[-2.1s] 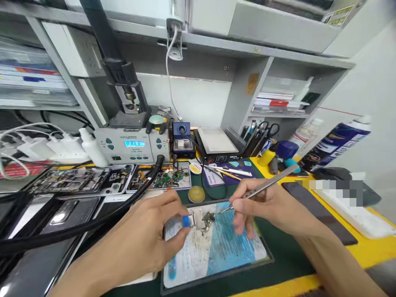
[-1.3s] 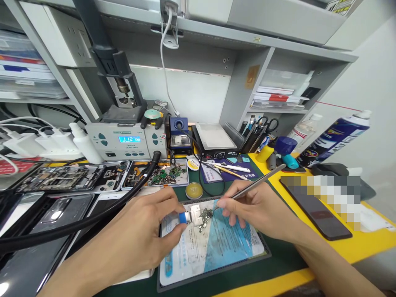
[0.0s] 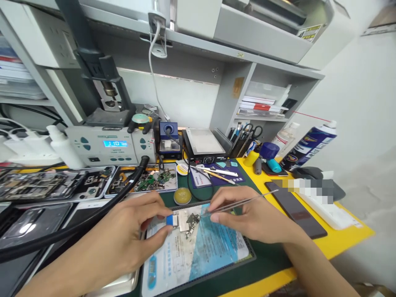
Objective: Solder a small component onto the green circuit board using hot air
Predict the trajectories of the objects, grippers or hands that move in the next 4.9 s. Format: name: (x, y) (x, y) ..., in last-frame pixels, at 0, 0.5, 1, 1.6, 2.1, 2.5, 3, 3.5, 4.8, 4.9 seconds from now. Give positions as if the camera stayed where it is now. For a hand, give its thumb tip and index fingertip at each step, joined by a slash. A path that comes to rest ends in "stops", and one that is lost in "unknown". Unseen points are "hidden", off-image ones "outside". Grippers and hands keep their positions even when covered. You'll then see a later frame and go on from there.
metal tweezers: (241, 203) (237, 206) (237, 210) (240, 208) (237, 215) (239, 216) (233, 209) (235, 200) (238, 215) (243, 215)
blue connector with metal plate: (176, 220) (175, 221) (175, 221) (175, 218) (176, 218) (176, 218) (175, 214) (179, 212) (183, 216) (182, 219)
left hand: (173, 225)/(176, 220) (169, 227)/(171, 227) (169, 225)/(170, 226) (170, 222)/(172, 224) (171, 224)/(174, 223) (171, 223)/(175, 223) (171, 218)/(173, 220) (177, 217)/(176, 218) (178, 227)/(185, 216) (176, 228)/(185, 218)
right hand: (211, 217)/(210, 217) (208, 222)/(208, 224) (205, 225)/(206, 227) (208, 223)/(208, 223) (203, 230)/(202, 234) (203, 232)/(201, 234) (202, 221)/(203, 227) (202, 207)/(208, 218) (202, 212)/(228, 238) (207, 209)/(222, 240)

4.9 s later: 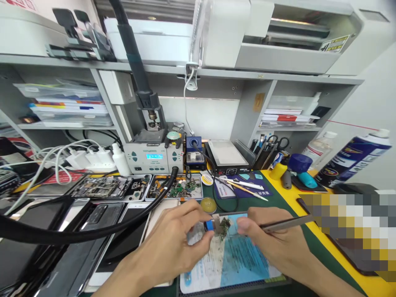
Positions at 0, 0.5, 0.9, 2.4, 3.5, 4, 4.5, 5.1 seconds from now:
metal tweezers: (273, 227) (273, 199) (271, 198) (251, 199) (250, 201) (258, 200) (263, 199) (261, 203)
blue connector with metal plate: (213, 224) (210, 228) (211, 230) (207, 229) stops
small dark circuit board: (223, 226) (227, 233) (228, 234) (224, 235) (226, 236) (232, 234) (232, 237) (232, 245)
left hand: (208, 232)/(215, 225) (208, 230)/(205, 228) (210, 232)/(205, 235) (205, 233)/(197, 236) stops
right hand: (237, 217)/(253, 249) (249, 183)/(247, 211) (247, 184)/(247, 211) (230, 192)/(237, 211) (228, 198)/(238, 215) (237, 193)/(245, 213) (237, 197)/(248, 218) (239, 212)/(250, 221)

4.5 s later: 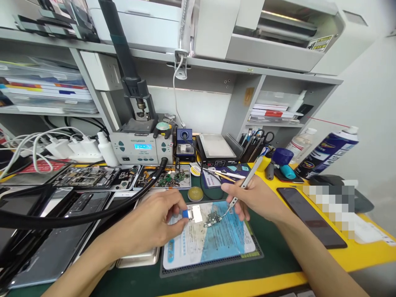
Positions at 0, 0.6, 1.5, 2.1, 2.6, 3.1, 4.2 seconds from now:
metal tweezers: (243, 186) (241, 190) (234, 190) (232, 194) (248, 204) (245, 211) (187, 153)
small dark circuit board: (213, 219) (212, 226) (212, 226) (211, 230) (214, 203) (214, 192) hidden
left hand: (186, 219)/(179, 218) (186, 218)/(179, 219) (186, 220)/(180, 218) (186, 218)/(180, 219) (183, 221)/(179, 220) (183, 225)/(180, 223) (187, 233)/(189, 217)
right hand: (220, 184)/(230, 203) (221, 197)/(231, 206) (222, 205)/(228, 211) (220, 210)/(223, 214) (233, 208)/(232, 210) (233, 223)/(219, 215) (169, 165)/(172, 163)

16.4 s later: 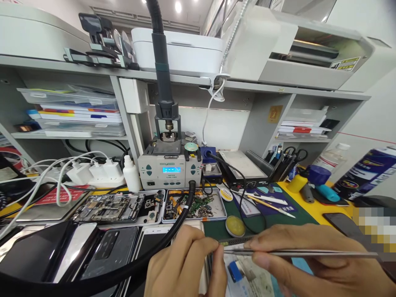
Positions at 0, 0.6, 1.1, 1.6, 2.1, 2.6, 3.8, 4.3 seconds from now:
metal tweezers: (300, 253) (268, 218) (260, 218) (258, 223) (257, 223) (256, 223) (336, 189) (328, 197)
green circuit board: (234, 242) (220, 247) (222, 256) (221, 263) (220, 261) (220, 260) (269, 209) (263, 217)
right hand: (252, 254)/(248, 256) (248, 220)/(247, 230) (245, 219)/(247, 231) (243, 223)/(247, 234) (242, 223)/(247, 234) (241, 219)/(247, 233) (312, 195)/(297, 201) (310, 194)/(298, 211)

